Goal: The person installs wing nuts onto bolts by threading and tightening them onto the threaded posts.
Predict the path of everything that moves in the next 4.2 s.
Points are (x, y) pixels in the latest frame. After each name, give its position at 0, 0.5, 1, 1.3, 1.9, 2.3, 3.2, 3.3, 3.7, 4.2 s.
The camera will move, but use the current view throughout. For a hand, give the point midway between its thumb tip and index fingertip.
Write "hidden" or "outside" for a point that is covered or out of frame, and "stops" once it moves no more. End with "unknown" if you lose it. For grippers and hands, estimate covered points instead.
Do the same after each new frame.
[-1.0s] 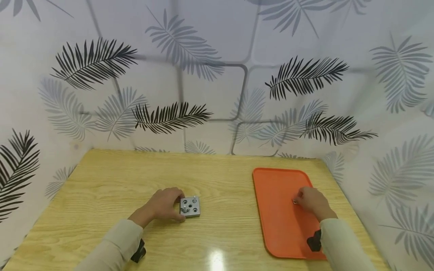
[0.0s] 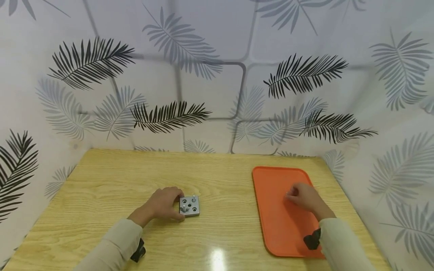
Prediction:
small silver wing nut: (287, 196) (271, 189) (245, 186) (230, 187) (204, 193) (196, 193) stops
right hand: (284, 192) (269, 189) (245, 188) (229, 187) (204, 190) (197, 191) stops

